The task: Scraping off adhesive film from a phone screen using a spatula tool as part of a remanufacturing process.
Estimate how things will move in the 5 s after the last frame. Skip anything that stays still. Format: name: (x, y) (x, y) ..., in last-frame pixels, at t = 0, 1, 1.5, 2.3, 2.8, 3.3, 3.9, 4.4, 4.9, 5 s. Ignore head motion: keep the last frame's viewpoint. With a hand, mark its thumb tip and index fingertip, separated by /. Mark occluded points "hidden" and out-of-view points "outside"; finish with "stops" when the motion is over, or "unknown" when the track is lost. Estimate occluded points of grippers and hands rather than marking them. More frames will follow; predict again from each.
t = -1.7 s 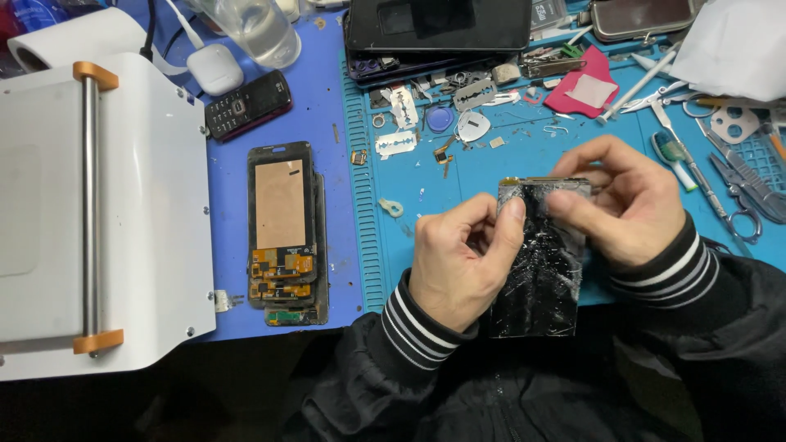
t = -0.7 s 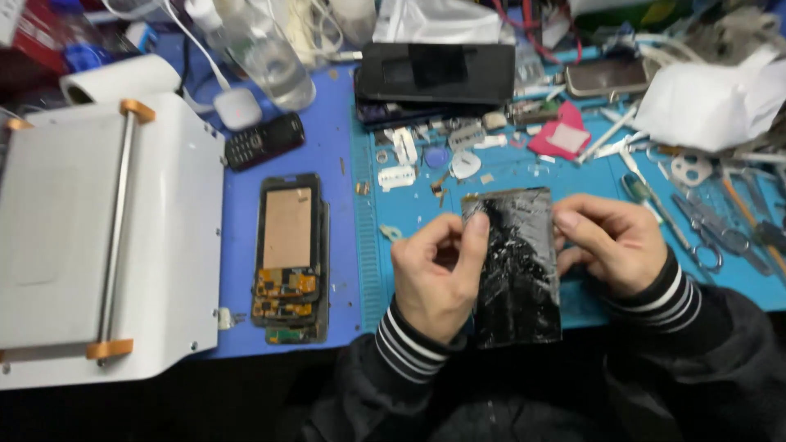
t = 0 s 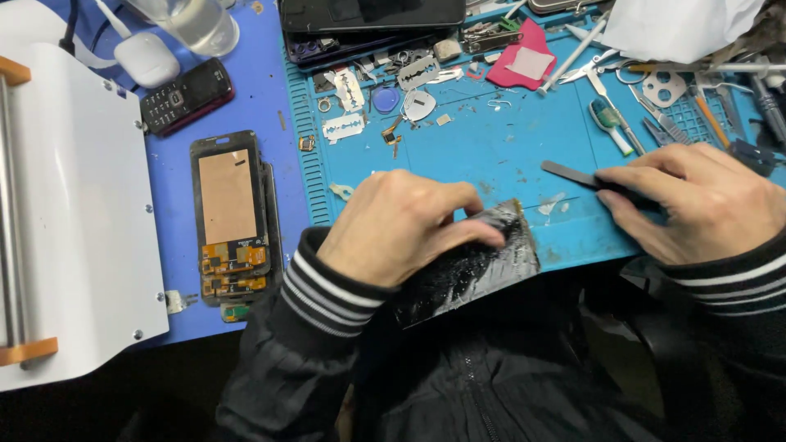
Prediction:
black phone screen with adhesive film: (467, 268) (520, 231) (495, 265) (496, 228) (494, 221) (519, 207) stops
clear spray bottle: (190, 20) (190, 20) (190, 20) (190, 20) (190, 20) (190, 20) outside (644, 217) (694, 252) (679, 264)
black tweezers: (602, 184) (638, 181) (661, 179) stops
left hand: (500, 229)/(467, 209) (467, 258)/(490, 220) (448, 281)/(453, 282) (487, 256)/(451, 182) (486, 256)/(461, 173) (486, 256)/(463, 196) (422, 200)/(430, 178) (502, 311)/(423, 175) (658, 337)/(627, 211) (658, 347)/(625, 220)
right hand: (599, 191)/(607, 166) (532, 238)/(517, 188) (586, 284)/(554, 247) (512, 181)/(521, 168) (550, 168)/(554, 162) (623, 17)/(608, 4) outside outside outside/(741, 52) outside/(730, 82)

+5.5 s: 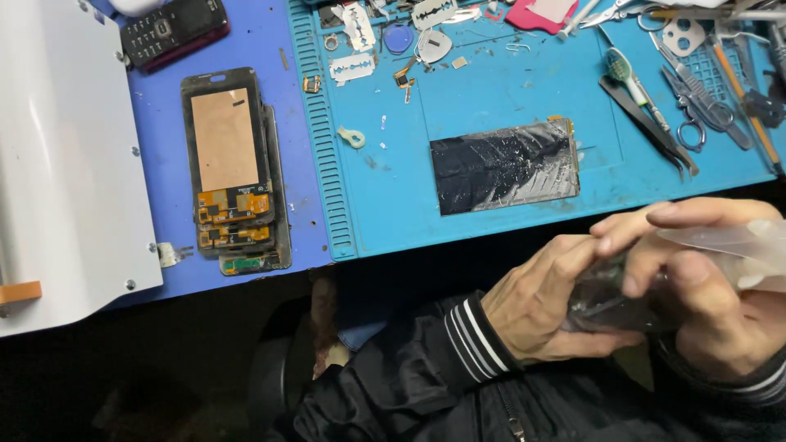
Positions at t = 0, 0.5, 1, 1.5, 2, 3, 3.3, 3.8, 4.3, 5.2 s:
clear spray bottle: (657, 289) (651, 292) (655, 314) (661, 290) (607, 294) (597, 255) (599, 249) (618, 288) (569, 291) (626, 264)
left hand: (628, 346)/(610, 243) (530, 321)/(531, 310) (371, 226)/(357, 201) (374, 219)/(367, 198) (374, 213)/(361, 191) (413, 234)/(410, 187) (416, 236)/(411, 190) (415, 236)/(409, 188) (403, 228)/(404, 188) (355, 234)/(351, 216)
right hand: (678, 264)/(666, 215) (632, 236)/(598, 221) (637, 283)/(618, 283) (657, 249)/(627, 237) (585, 282)/(575, 283) (578, 231)/(573, 222) (575, 223)/(586, 221) (594, 271)/(605, 268) (545, 285)/(576, 287) (598, 248)/(608, 259)

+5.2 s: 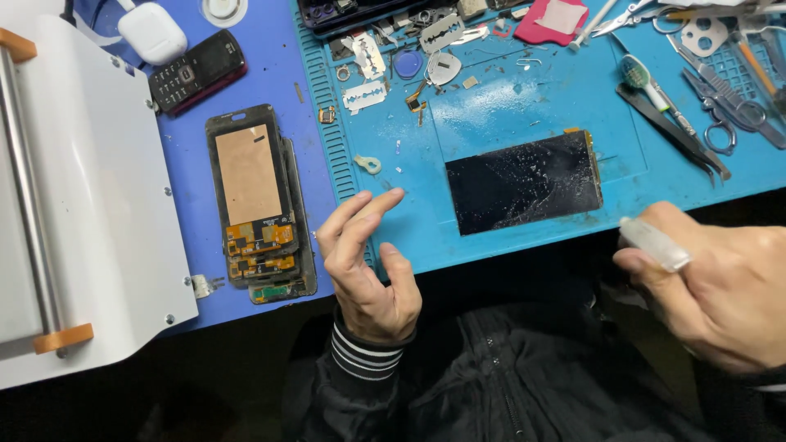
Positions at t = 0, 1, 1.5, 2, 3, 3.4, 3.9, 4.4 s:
clear spray bottle: (656, 264) (651, 275) (566, 282) (586, 279) (637, 248) (625, 265) (571, 266) (708, 298)
left hand: (380, 243)/(377, 225) (381, 245)/(382, 227) (380, 247)/(382, 229) (380, 251)/(385, 234) (376, 254)/(383, 244) (377, 254)/(383, 244) (374, 251)/(384, 242) (394, 250)/(400, 234)
right hand: (626, 248)/(636, 259) (621, 263)/(629, 267) (551, 282)/(573, 282) (568, 280)/(576, 271) (623, 211)/(609, 216) (609, 236)/(600, 242) (550, 265)/(562, 259) (728, 223)/(693, 180)

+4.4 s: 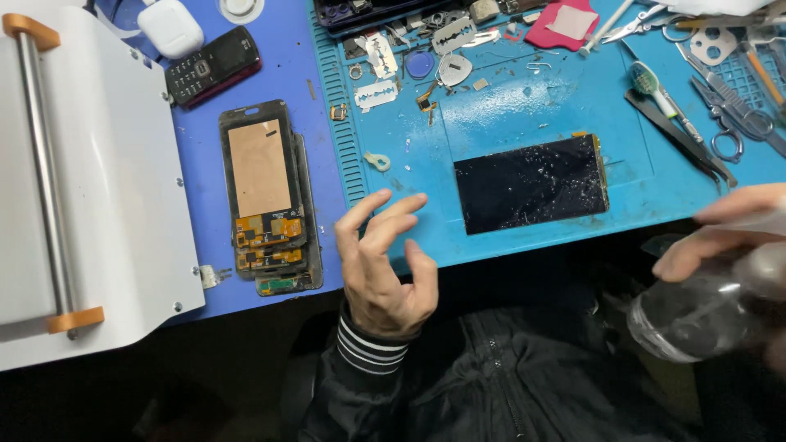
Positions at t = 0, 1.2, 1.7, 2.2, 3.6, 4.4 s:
black phone screen with adhesive film: (531, 184) (531, 184) (531, 184) (531, 184) (614, 171) (587, 180)
clear spray bottle: (712, 301) outside outside stops
left hand: (402, 244)/(409, 228) outside unknown
right hand: (733, 226)/(699, 183) (689, 155)/(687, 106) (627, 158)/(642, 108) (559, 213)/(539, 124) (613, 214)/(606, 174) (632, 254)/(589, 215)

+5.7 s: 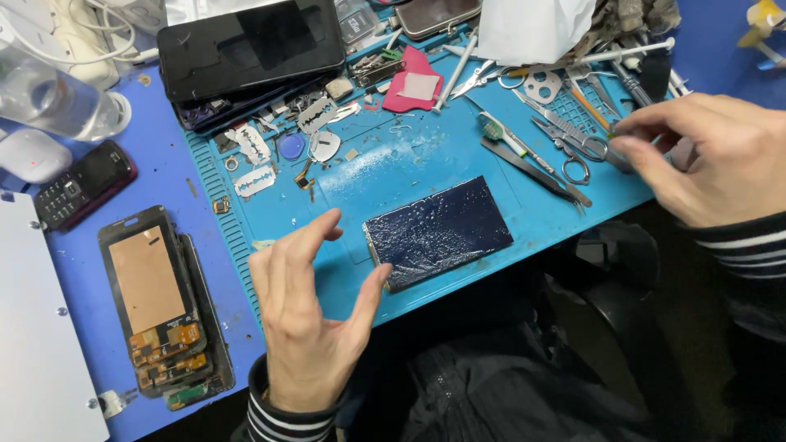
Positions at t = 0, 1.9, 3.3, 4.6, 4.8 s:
thin metal spatula: (522, 145) (604, 159) (526, 168) (518, 172) (606, 147)
left hand: (395, 269)/(333, 214) (416, 273)/(351, 211) (416, 279)/(350, 214) (420, 282)/(352, 213) (422, 284)/(353, 216)
right hand: (610, 136)/(619, 127) (575, 179)/(573, 169) (512, 165)/(504, 159) (481, 166)/(492, 177) (579, 135)/(573, 133)

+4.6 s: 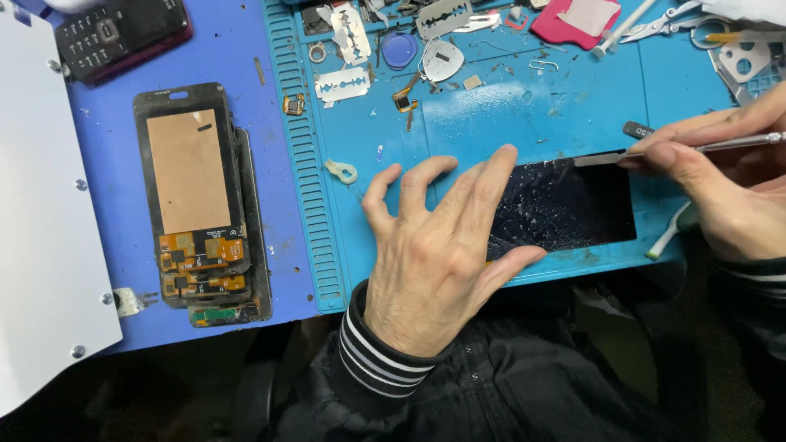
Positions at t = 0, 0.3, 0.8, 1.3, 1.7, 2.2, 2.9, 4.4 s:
thin metal spatula: (694, 149) (755, 143) (773, 204) (763, 110) (711, 148) (704, 146) (692, 152) (689, 153)
green and white toothbrush head: (669, 231) (669, 231) (690, 206) (707, 65) stops
left hand: (545, 252)/(507, 148) (546, 255)/(508, 152) (546, 255)/(507, 153) (546, 249)/(515, 154) (548, 246)/(513, 164) (544, 251)/(513, 170) stops
right hand: (645, 128)/(649, 146) (727, 120)/(717, 115) (731, 206)/(695, 177) outside/(761, 90) (745, 121)/(709, 133) (720, 115)/(722, 127) (719, 124)/(718, 134) (703, 129)/(683, 141)

